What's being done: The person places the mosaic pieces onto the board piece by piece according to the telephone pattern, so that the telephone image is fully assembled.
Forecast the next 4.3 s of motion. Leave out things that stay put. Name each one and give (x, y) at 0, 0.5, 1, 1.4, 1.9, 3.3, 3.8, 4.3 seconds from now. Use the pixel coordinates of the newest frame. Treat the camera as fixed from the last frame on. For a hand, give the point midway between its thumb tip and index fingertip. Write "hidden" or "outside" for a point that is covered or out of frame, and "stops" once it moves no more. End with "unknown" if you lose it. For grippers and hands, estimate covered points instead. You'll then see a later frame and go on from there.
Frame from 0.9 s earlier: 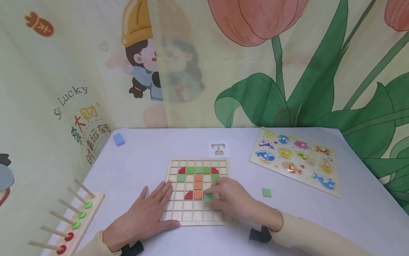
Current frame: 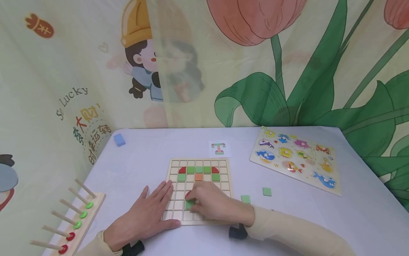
green square mosaic tile: (245, 199) (245, 199) (245, 199) (245, 199) (245, 199) (219, 199) (199, 201) (197, 205)
right hand: (186, 207) (184, 208) (193, 199) (222, 188) (242, 195) (216, 200) (196, 203) (194, 207)

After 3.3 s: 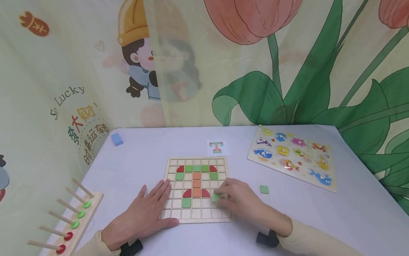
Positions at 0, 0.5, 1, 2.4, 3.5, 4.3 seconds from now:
green square mosaic tile: (217, 197) (197, 200) stops
green square mosaic tile: (264, 189) (264, 189) (264, 189) (264, 189) (264, 190) (235, 190)
right hand: (214, 199) (194, 201) (192, 205) (219, 195) (263, 193) (234, 191)

